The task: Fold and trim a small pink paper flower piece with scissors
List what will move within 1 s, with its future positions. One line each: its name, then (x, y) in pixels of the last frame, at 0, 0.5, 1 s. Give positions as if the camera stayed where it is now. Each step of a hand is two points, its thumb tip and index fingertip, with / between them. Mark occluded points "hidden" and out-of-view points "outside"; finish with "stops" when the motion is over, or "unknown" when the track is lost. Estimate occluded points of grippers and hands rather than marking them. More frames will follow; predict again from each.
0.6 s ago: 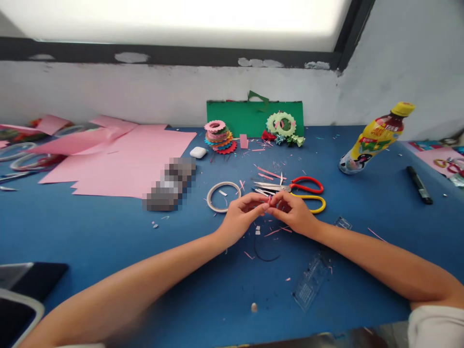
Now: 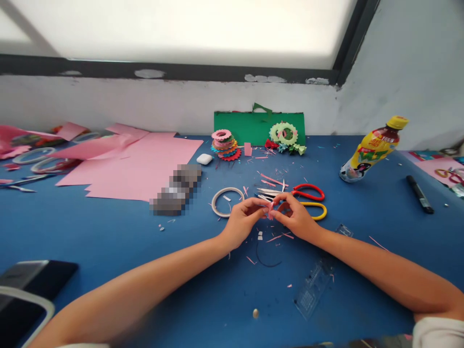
small pink paper flower: (270, 210) (268, 220) (266, 222)
left hand: (269, 208)/(269, 205) (249, 193)/(249, 187) (198, 183)/(185, 168)
right hand: (272, 213)/(274, 206) (269, 216)/(272, 215) (269, 220)/(270, 219)

